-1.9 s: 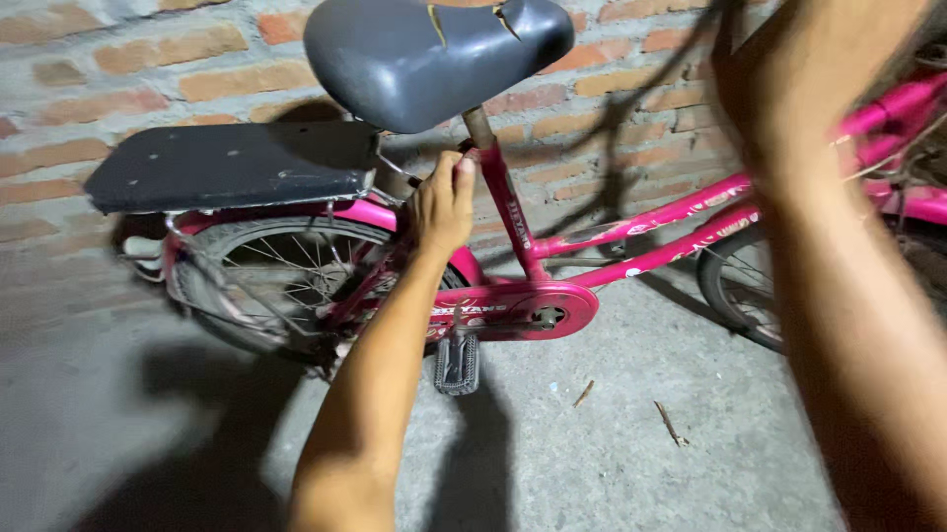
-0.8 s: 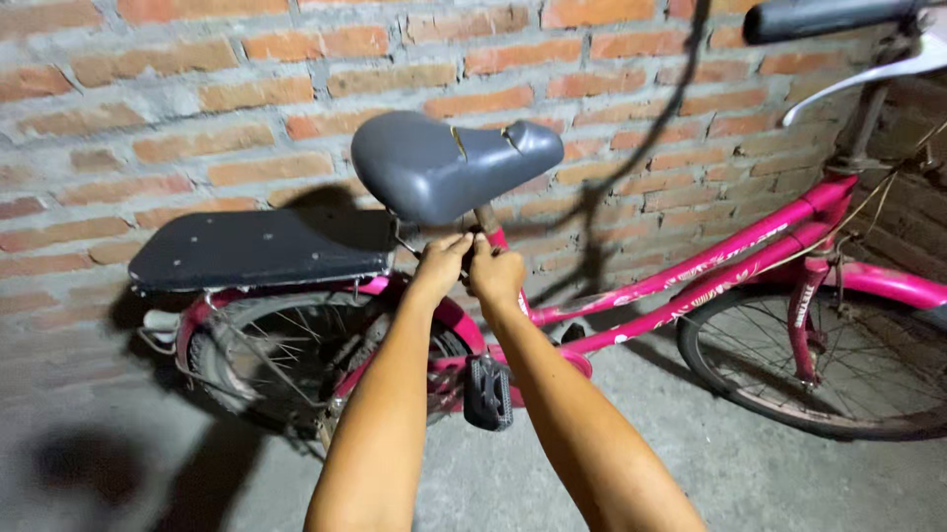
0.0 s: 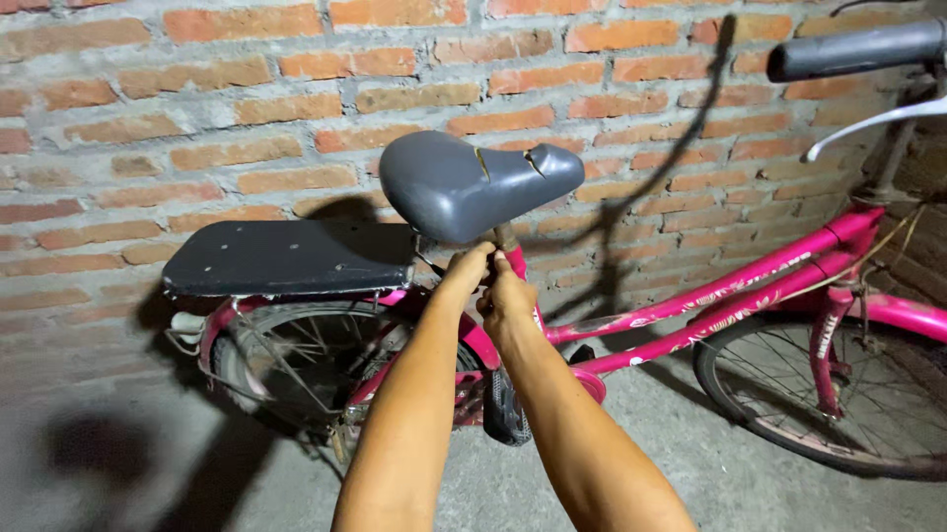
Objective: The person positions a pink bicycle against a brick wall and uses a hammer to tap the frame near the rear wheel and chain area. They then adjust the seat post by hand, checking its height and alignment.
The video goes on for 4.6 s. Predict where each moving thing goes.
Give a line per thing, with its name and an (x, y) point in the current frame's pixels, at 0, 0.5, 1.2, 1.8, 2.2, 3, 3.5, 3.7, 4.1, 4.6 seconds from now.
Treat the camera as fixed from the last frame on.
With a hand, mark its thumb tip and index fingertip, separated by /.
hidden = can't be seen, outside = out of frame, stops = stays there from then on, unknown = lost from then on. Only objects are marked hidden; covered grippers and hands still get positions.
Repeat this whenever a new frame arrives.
right hand: (501, 250)/(492, 266) (503, 246)/(491, 267) (500, 246)/(497, 275) (501, 249)/(499, 273) (500, 250)/(498, 277) (503, 249)/(491, 269) (502, 247)/(495, 265) (527, 250)/(521, 273) (518, 265)/(525, 259) (515, 275)/(528, 257)

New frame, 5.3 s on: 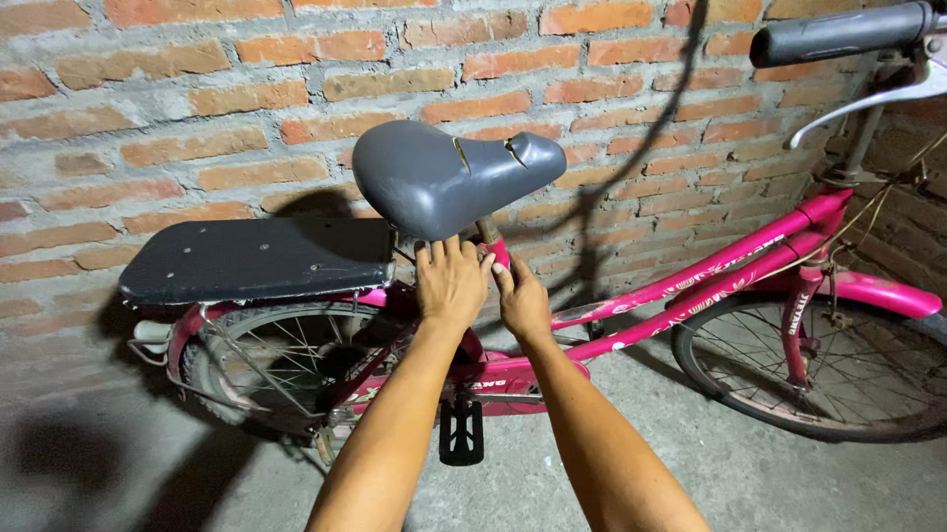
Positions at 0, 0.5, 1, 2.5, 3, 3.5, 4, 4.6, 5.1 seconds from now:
left hand: (491, 259)/(467, 255) (490, 259)/(469, 267) (488, 254)/(476, 274) (479, 240)/(499, 265) (486, 264)/(479, 271) (481, 245)/(497, 268) (494, 259)/(477, 276) (479, 241)/(494, 263) (486, 266)/(480, 269)

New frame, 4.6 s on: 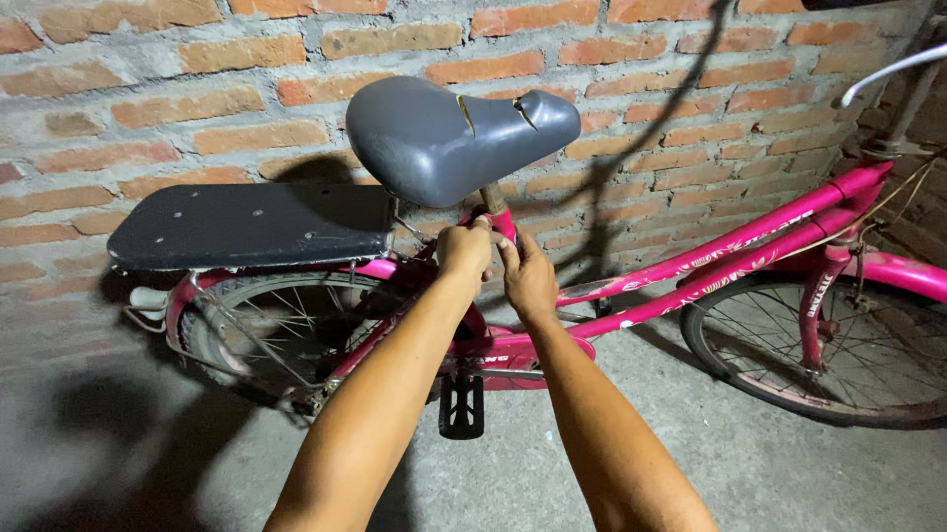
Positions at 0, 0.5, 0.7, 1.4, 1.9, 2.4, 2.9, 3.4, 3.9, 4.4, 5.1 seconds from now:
left hand: (485, 214)/(500, 238) (492, 241)/(485, 244) (490, 225)/(483, 242) (493, 226)/(481, 240) (485, 215)/(485, 240) (491, 220)/(476, 238) (489, 216)/(490, 245) (484, 218)/(497, 248) (489, 216)/(497, 245) (498, 239)/(467, 238) (488, 233)/(478, 229)

